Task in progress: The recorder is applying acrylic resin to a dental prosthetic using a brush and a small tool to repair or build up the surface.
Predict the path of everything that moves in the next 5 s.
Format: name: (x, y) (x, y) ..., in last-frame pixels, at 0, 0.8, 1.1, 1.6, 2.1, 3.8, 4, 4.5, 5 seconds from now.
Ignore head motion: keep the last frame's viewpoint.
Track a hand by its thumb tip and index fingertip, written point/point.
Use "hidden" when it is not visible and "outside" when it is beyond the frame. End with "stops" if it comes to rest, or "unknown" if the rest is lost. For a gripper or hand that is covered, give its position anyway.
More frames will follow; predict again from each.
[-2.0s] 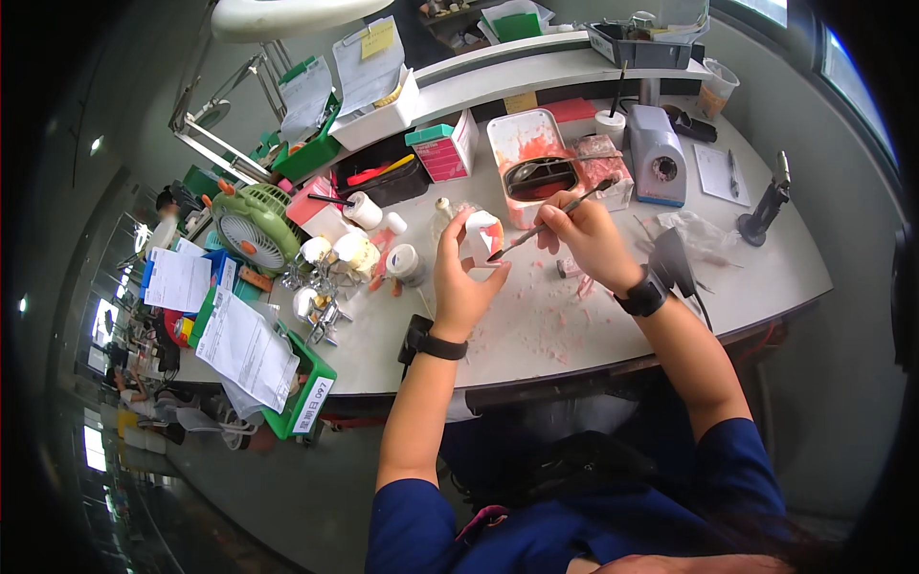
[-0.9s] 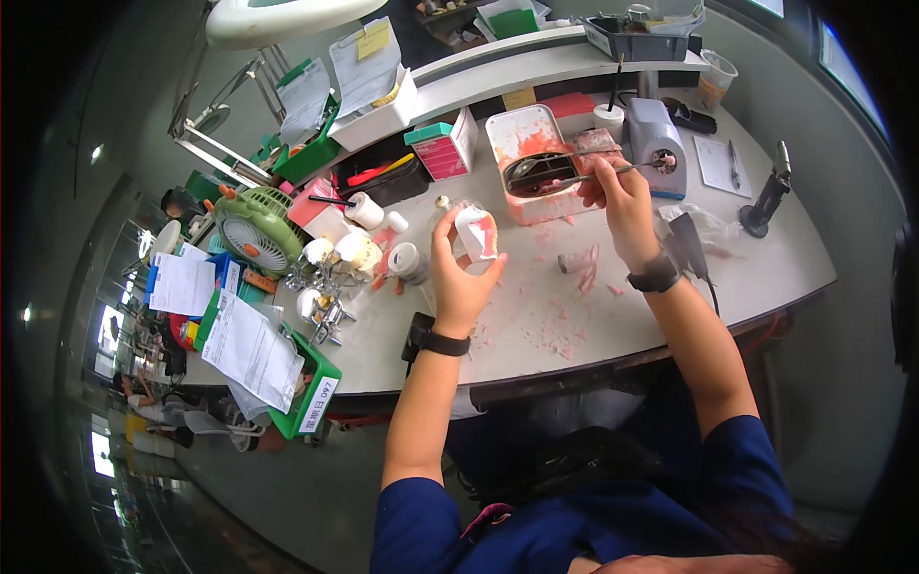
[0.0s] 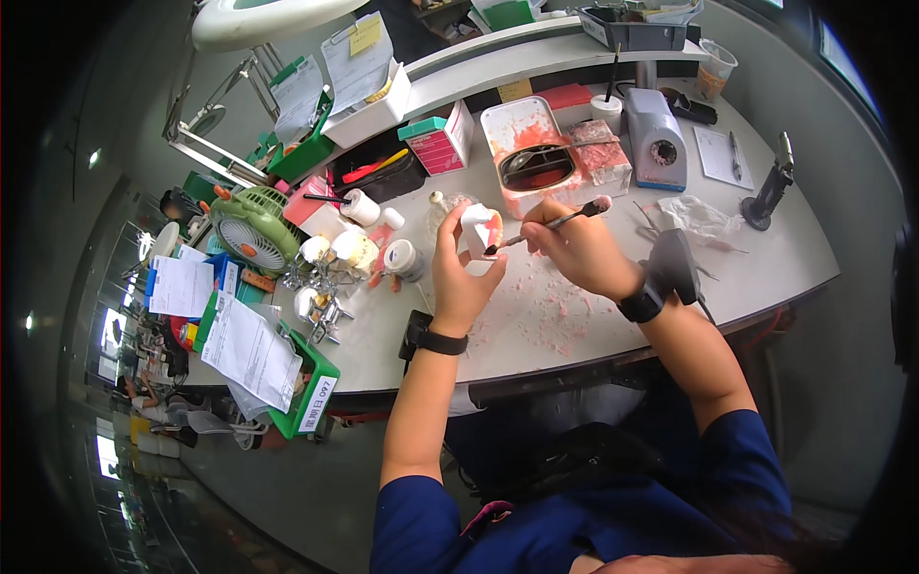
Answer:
double-ended metal wax spatula: (547, 227) (556, 228) (592, 195) (599, 166) (560, 216) (633, 159) (633, 163) (646, 161) (596, 175)
left hand: (502, 258)/(463, 204) (502, 256)/(456, 205) (499, 255)/(456, 205) (502, 257)/(456, 205) (505, 256)/(455, 205) (495, 262)/(440, 205) (504, 272)/(452, 211) (513, 278)/(455, 210) (508, 270)/(453, 208)
right hand: (526, 230)/(528, 232) (542, 226)/(538, 234) (577, 185)/(573, 192) (585, 164)/(581, 169) (550, 209)/(543, 226) (625, 140)/(623, 157) (628, 145)/(615, 161) (638, 139)/(621, 160) (582, 161)/(579, 175)

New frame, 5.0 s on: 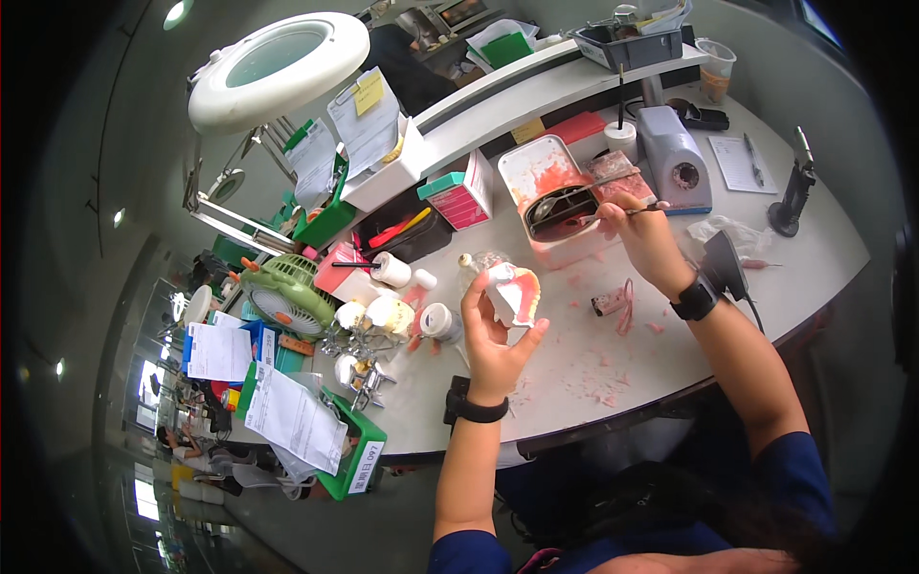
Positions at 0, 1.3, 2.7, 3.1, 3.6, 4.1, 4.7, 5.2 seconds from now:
white dental cast with pink denture: (513, 294) (508, 297) (516, 297) (532, 312) (533, 316) (534, 321) (539, 327) (534, 341)
double-ended metal wax spatula: (620, 214) (588, 262) (617, 272) (646, 229) (647, 228) (645, 228) (624, 226) (625, 227)
left hand: (543, 326)/(481, 270) (538, 330)/(480, 275) (549, 326)/(490, 276) (553, 345)/(469, 284) (552, 350)/(462, 285) (562, 370)/(499, 285) (566, 384)/(505, 291) (550, 409)/(472, 287)
right hand: (605, 202)/(603, 215) (568, 251)/(573, 276) (605, 258)/(604, 286) (643, 205)/(626, 229) (650, 203)/(630, 230) (646, 202)/(627, 229) (607, 221)/(618, 227) (606, 221)/(616, 226)

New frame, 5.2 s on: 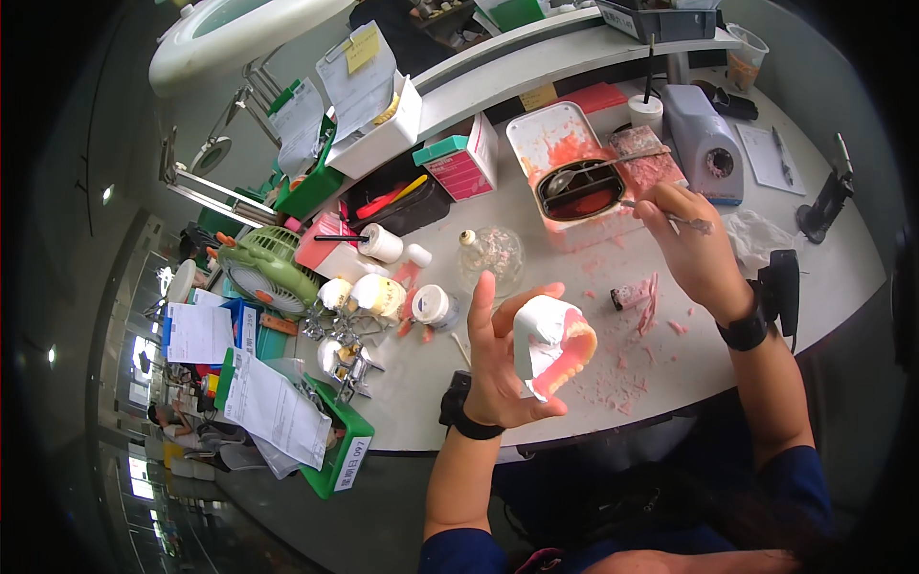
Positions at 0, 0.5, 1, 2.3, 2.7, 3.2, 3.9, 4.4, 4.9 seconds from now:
white dental cast with pink denture: (553, 344) (555, 338) (536, 315) (548, 340) (514, 294) stops
double-ended metal wax spatula: (661, 214) (661, 214) (662, 197) (661, 197) (673, 185) (645, 237) (629, 258) (630, 260) (634, 292)
left hand: (566, 423)/(480, 275) (577, 401)/(475, 273) (566, 369)/(476, 273) (558, 418)/(494, 285) (546, 341)/(474, 251) (550, 333)/(482, 250) stops
right hand: (640, 205)/(650, 212) (642, 206)/(649, 213) (645, 191)/(649, 196) (647, 185)/(646, 192) (669, 169)/(654, 185) (646, 212)/(632, 249) (612, 253)/(609, 268) (611, 261)/(612, 266) (614, 294)/(618, 282)

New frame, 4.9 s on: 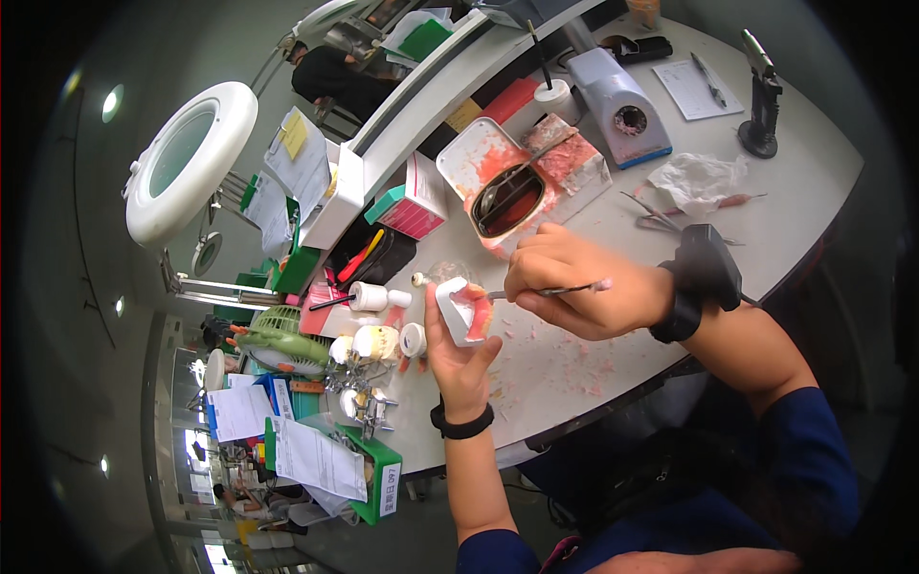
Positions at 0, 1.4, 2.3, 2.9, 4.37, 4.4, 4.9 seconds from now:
white dental cast with pink denture: (464, 311) (473, 308) (470, 318) (487, 326) (471, 323) (471, 323) (482, 325)
double-ended metal wax spatula: (540, 291) (530, 265) (552, 204) (526, 256) (527, 241) (525, 246) (521, 253)
left hand: (501, 339)/(429, 286) (492, 336)/(447, 279) (432, 326)/(455, 282) (448, 325)/(485, 287) (427, 323)/(457, 292) (430, 323)/(461, 293) (441, 318)/(477, 294)
right hand: (521, 299)/(521, 288) (514, 268)/(522, 270) (553, 169)/(551, 195) (507, 244)/(521, 268) (524, 201)/(527, 232) (519, 209)/(524, 241) (504, 244)/(519, 263)

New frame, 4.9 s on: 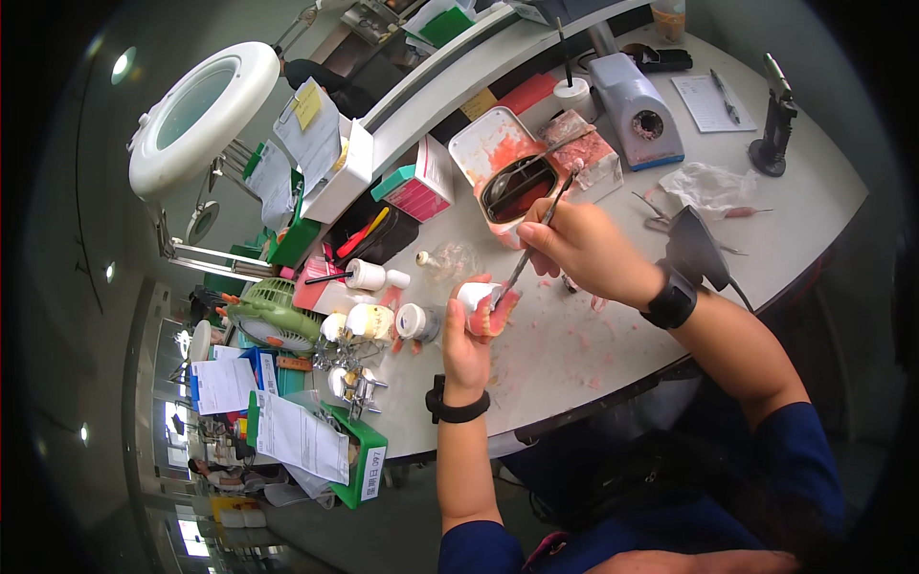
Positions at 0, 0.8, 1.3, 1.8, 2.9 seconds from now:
double-ended metal wax spatula: (536, 238) (571, 178) (559, 202) (545, 222) (575, 179)
right hand: (520, 227)/(532, 248) (558, 170)/(567, 181) (554, 175)/(549, 203) (531, 203)/(536, 231) (570, 157)/(565, 182)

